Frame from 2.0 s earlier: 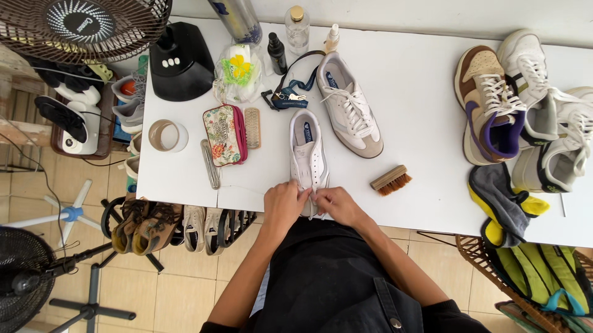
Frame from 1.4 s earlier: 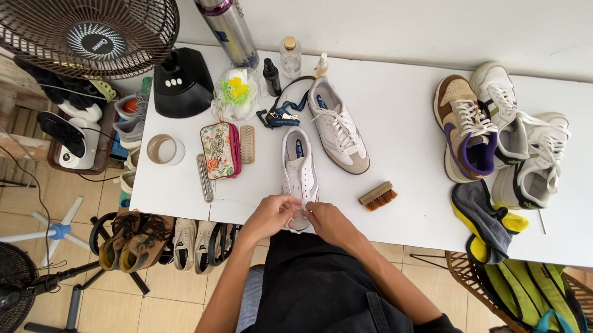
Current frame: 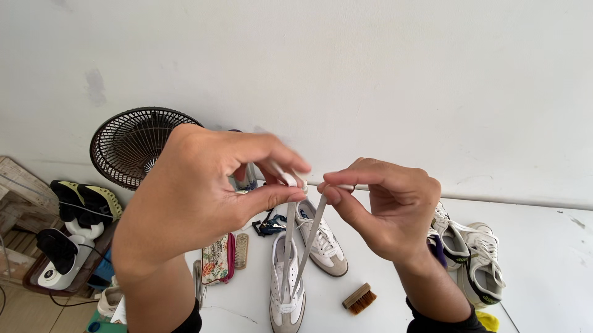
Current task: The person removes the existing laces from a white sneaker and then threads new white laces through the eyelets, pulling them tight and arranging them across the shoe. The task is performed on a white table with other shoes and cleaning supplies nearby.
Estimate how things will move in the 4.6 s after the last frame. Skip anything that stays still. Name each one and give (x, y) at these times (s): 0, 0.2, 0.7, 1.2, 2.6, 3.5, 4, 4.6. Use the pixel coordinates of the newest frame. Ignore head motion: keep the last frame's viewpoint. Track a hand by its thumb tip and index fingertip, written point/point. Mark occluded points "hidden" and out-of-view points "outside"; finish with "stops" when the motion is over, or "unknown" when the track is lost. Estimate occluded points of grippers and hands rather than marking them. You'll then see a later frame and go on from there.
white sneaker with grey toe: (287, 285) (287, 285) (287, 285) (287, 285) (286, 274) (286, 277) (285, 277) (287, 267)
flat white shoelace: (298, 245) (303, 238) (305, 230) (289, 268) (293, 284) (294, 289) (293, 299) (288, 291)
left hand: (309, 198)/(305, 177) (316, 186)/(315, 140) (319, 158)/(311, 147) (275, 198)/(270, 192) (291, 287)/(282, 276) (284, 301)/(284, 287) (281, 292)/(283, 285) (307, 327)/(299, 329)
right hand: (324, 189)/(331, 180) (329, 179)/(336, 165) (326, 170)/(327, 156) (332, 236)/(330, 234) (291, 303)/(290, 301) (295, 302)/(298, 302) (294, 312)/(297, 298) (298, 310)/(296, 297)

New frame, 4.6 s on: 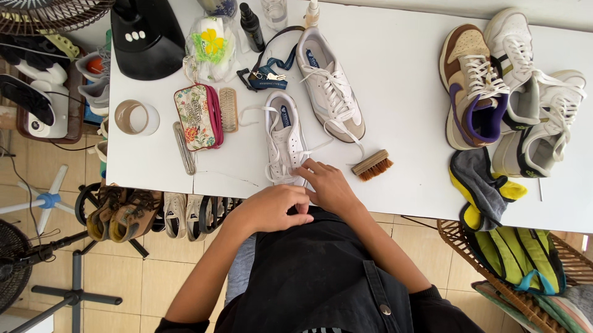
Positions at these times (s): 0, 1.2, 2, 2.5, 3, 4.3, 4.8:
white sneaker with grey toe: (285, 144) (285, 148) (284, 149) (285, 160) stops
flat white shoelace: (287, 173) (289, 181) (286, 180) (288, 184) (288, 214) hidden hidden
left hand: (308, 219)/(298, 218) (277, 239)/(267, 242) (287, 179)/(272, 175) (277, 195)/(276, 199) (233, 216)/(246, 226) unknown
right hand: (300, 188)/(297, 175) (299, 185)/(307, 194) (289, 179)/(298, 193) (299, 183)/(305, 195) (314, 218)/(294, 212) unknown

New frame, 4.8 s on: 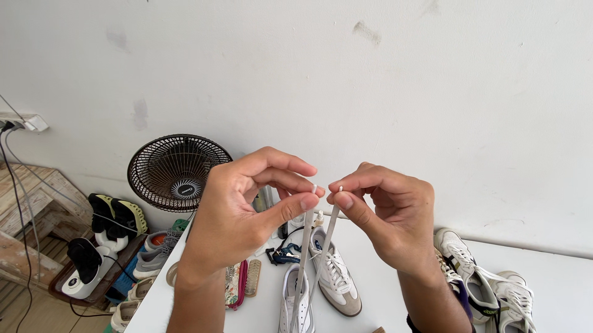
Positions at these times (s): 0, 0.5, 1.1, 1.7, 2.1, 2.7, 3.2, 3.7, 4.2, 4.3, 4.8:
flat white shoelace: (313, 259) (310, 258) (299, 319) (294, 331) (293, 332) outside outside (301, 330) stops
left hand: (319, 199)/(313, 175) (295, 172)/(284, 164) outside/(290, 320) outside/(291, 330) outside outside outside/(291, 332) outside/(297, 307) outside/(293, 322) outside/(294, 324) (293, 320)/(296, 315)
right hand: (337, 195)/(335, 189) (325, 211)/(324, 210) outside outside outside/(294, 332) outside outside/(302, 329) outside outside outside outside/(310, 326)

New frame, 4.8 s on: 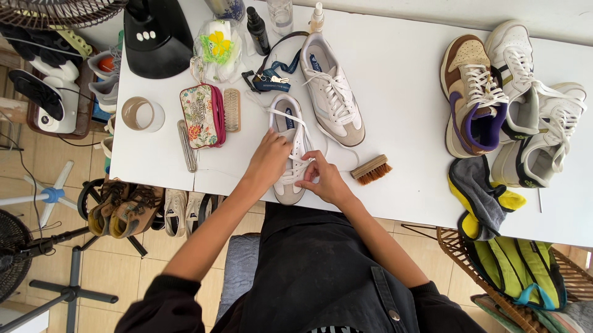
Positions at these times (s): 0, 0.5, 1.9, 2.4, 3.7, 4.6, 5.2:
flat white shoelace: (296, 166) (306, 173) (287, 180) (292, 185) outside hidden hidden
left hand: (285, 156)/(287, 152) (290, 173)/(286, 171) (284, 184)/(273, 185) (281, 187)/(283, 201) unknown
right hand: (297, 186)/(304, 163) (333, 186)/(333, 179) (291, 177)/(301, 179) (304, 203)/(303, 206) unknown

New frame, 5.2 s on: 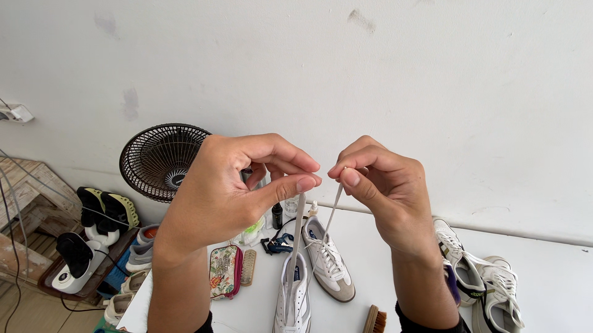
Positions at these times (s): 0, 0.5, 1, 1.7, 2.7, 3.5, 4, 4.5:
flat white shoelace: (305, 248) (309, 252) (294, 268) (290, 324) (283, 323) stops
left hand: (319, 180)/(317, 173) (320, 181)/(318, 175) (263, 171)/(257, 163) outside/(293, 315) (278, 331)/(278, 331) stops
right hand: (344, 173)/(334, 175) (347, 178)/(335, 180) (325, 223)/(326, 228) outside/(288, 330) (293, 323)/(287, 314) (287, 322)/(291, 318) (289, 321)/(294, 321) (288, 318)/(290, 316)

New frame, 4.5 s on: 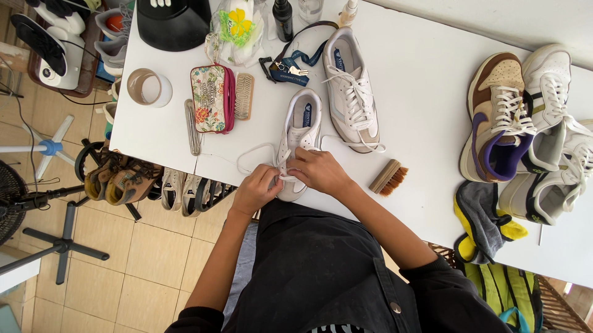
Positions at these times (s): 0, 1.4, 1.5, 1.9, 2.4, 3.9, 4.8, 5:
flat white shoelace: (286, 173) (296, 161) (296, 161) (300, 155) (300, 164) (309, 162) (303, 176) (302, 178)
left hand: (279, 176)/(277, 174) (293, 182)/(291, 166) (293, 182)/(291, 164) (294, 185)/(294, 155) (283, 139)/(275, 121) (304, 160)/(304, 153) (292, 188)/(285, 190) (287, 192)/(284, 194)
right hand: (289, 171)/(292, 167) (305, 152)/(314, 151) (303, 157)/(311, 156) (313, 149)/(323, 151) (315, 178)/(316, 167) (306, 182)/(316, 168) (315, 197)/(324, 201) (310, 193)/(317, 185)

